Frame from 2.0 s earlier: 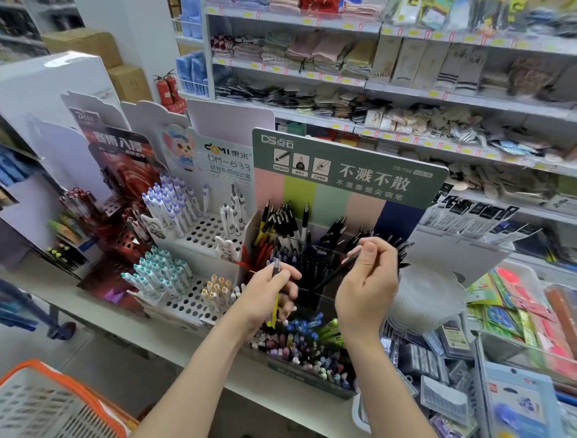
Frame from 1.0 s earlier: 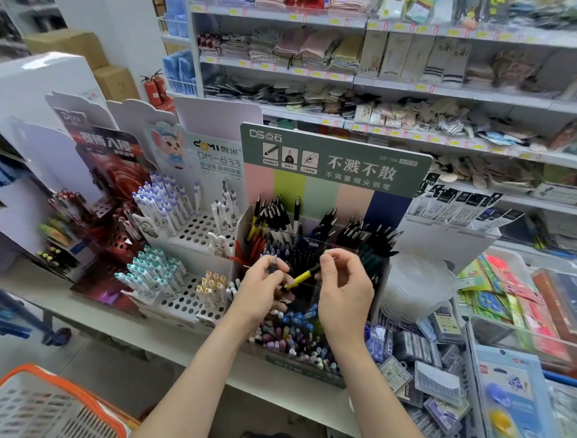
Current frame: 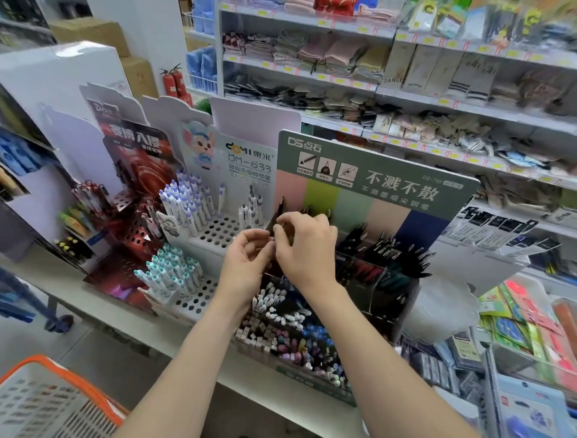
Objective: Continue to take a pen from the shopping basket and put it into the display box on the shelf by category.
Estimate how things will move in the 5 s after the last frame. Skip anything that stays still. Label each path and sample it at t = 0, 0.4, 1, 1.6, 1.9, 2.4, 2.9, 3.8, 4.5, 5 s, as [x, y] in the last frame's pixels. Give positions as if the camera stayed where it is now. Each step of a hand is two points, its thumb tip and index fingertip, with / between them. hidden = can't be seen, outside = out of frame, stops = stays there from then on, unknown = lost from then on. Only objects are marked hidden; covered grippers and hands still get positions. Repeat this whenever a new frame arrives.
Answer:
left hand: [274, 242]/[268, 235] [259, 235]/[259, 214] [291, 230]/[285, 220] [291, 225]/[277, 214] [292, 227]/[283, 213] [299, 223]/[288, 209] [263, 235]/[268, 234] outside outside outside
right hand: [278, 225]/[278, 225] [297, 203]/[293, 198] [308, 233]/[336, 219] [304, 226]/[316, 221] [302, 225]/[306, 214] [311, 228]/[321, 222] [269, 287]/[268, 295] outside outside outside

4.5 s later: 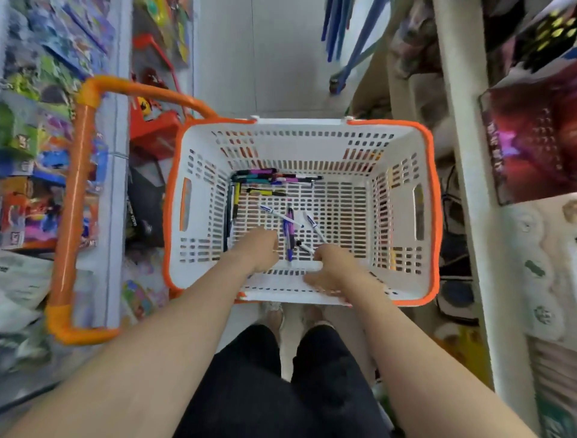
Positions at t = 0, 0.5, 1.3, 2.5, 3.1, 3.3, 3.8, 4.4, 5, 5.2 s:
bunch of assorted pens: [290, 231] [290, 231] [272, 224] [288, 209] [297, 210] [306, 198] [323, 187] [336, 191] [315, 205] [333, 209]
yellow and black pen: [265, 192] [265, 192] [265, 192] hidden hidden hidden [311, 109] [346, 109] [376, 152] [346, 173]
left hand: [273, 254]/[272, 248] [264, 239]/[282, 211] [257, 233]/[225, 211] [278, 226]/[281, 229] [310, 204]/[314, 222] [320, 199]/[321, 210] [339, 170]/[343, 178] [359, 189]/[368, 181] [356, 173]/[353, 205] [376, 180]/[389, 187]
right hand: [308, 278]/[316, 259] [320, 250]/[324, 228] [276, 232]/[288, 227] [290, 229]/[297, 230] [288, 241]/[300, 221] [312, 230]/[305, 199] [335, 233]/[310, 234] [387, 183]/[356, 183] [401, 162]/[383, 198] [358, 208]/[346, 214]

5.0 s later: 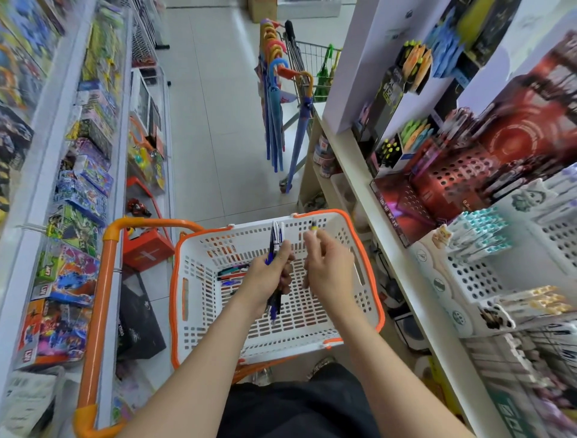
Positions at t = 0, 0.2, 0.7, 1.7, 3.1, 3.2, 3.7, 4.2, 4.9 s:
bunch of assorted pens: [274, 266] [284, 266] [345, 262] outside outside outside outside outside outside
yellow and black pen: [314, 229] [298, 248] [262, 289] stops
left hand: [291, 242]/[297, 262] [303, 243]/[314, 247] [371, 267]/[366, 261] outside outside outside outside outside outside
right hand: [310, 231]/[307, 252] [297, 261]/[292, 266] [351, 284]/[336, 272] outside outside outside outside outside outside

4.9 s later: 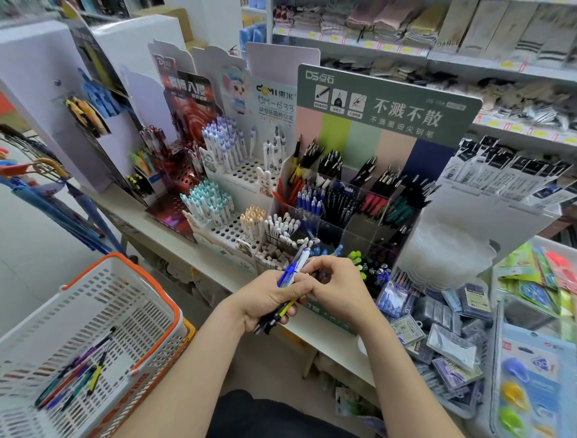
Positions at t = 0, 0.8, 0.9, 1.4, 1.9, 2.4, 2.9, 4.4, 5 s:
bunch of assorted pens: [285, 287] [282, 267] [282, 263] [298, 284] [290, 271] [291, 268] [292, 262] [281, 230] [265, 224]
white pen: hidden hidden hidden hidden hidden hidden hidden [288, 249] [291, 230]
yellow-grip black pen: [283, 312] [282, 312] [282, 312] [282, 313] [291, 291] [300, 270] [308, 250] [275, 249] [273, 245]
left hand: [314, 282]/[310, 292] [290, 243]/[307, 261] [300, 249]/[302, 265] [316, 291]/[316, 295] [302, 263]/[312, 267] [297, 256]/[314, 262] [305, 251]/[317, 255] [300, 222]/[297, 236] [285, 226]/[282, 232]
right hand: [298, 274]/[303, 278] [292, 275]/[291, 278] [281, 284]/[288, 283] [314, 255]/[320, 256] [306, 272]/[306, 269] [299, 270]/[297, 267] [303, 276]/[298, 271] [299, 235]/[295, 232] [314, 213]/[314, 211]

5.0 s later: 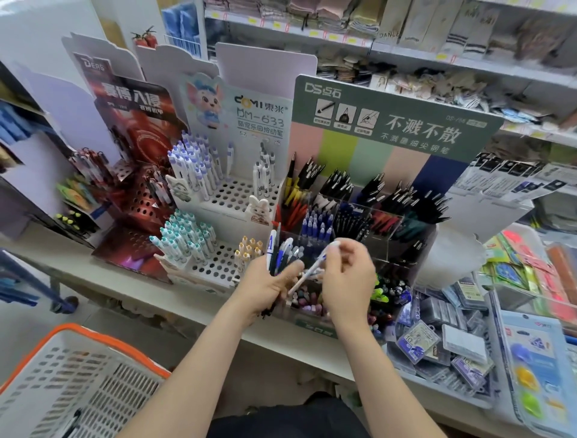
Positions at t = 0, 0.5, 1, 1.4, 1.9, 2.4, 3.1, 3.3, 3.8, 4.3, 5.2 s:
bunch of assorted pens: [277, 265] [280, 263] [276, 245] [269, 243] [276, 253] [317, 243] [315, 254] [289, 252] [273, 262] [295, 266] [322, 257]
yellow-grip black pen: [291, 288] [285, 283] [331, 201] hidden hidden hidden hidden hidden hidden hidden hidden
purple pen: hidden hidden [286, 254] [280, 251] [285, 265] [406, 230] hidden hidden hidden hidden hidden
white pen with blue clip: hidden [287, 246] [279, 222] [270, 219] [284, 226] [331, 231] [341, 246] [356, 233] [336, 245] hidden hidden
slim black pen: hidden hidden hidden hidden hidden hidden hidden hidden [288, 245] [309, 262] [339, 240]
blue pen: hidden hidden [280, 270] [274, 272] [274, 274] [314, 274] [310, 288] [293, 281] [278, 279] [292, 284] [327, 262]
left hand: [301, 263]/[297, 270] [293, 256]/[298, 268] [286, 234]/[294, 232] [277, 233]/[282, 225] [290, 238]/[296, 247] [331, 236]/[337, 242] [330, 257]/[342, 258] [301, 252]/[306, 250] [286, 251]/[289, 250] [313, 256]/[316, 262] [328, 242]/[336, 260]
right hand: [334, 245]/[333, 243] [319, 258]/[315, 258] [351, 194]/[352, 190] [309, 167]/[307, 164] [298, 226]/[290, 232] [436, 224]/[429, 219] [349, 234]/[352, 224] [372, 225]/[379, 218] [336, 250]/[336, 240] [324, 246]/[317, 248] [348, 230]/[342, 237]

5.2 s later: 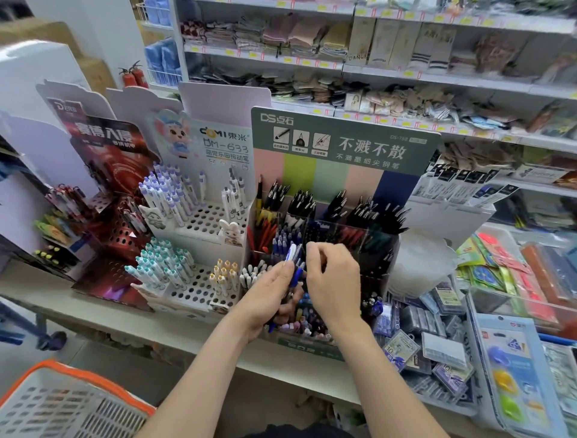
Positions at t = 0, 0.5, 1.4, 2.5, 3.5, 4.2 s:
bunch of assorted pens: [288, 275] [290, 277] [301, 266] [269, 242] [270, 232] [270, 224]
slim black pen: [304, 257] [328, 232] hidden hidden hidden hidden
blue pen: [294, 280] [297, 271] [308, 287] [297, 237] hidden hidden
left hand: [292, 260]/[304, 277] [293, 273]/[298, 275] [305, 278]/[313, 276] [271, 251]/[281, 252] [290, 247]/[276, 245] [284, 242]/[276, 237]
right hand: [311, 247]/[307, 255] [337, 230]/[336, 224] [327, 251]/[321, 255] [303, 229]/[300, 222] [297, 234]/[299, 228] [299, 228]/[301, 229]

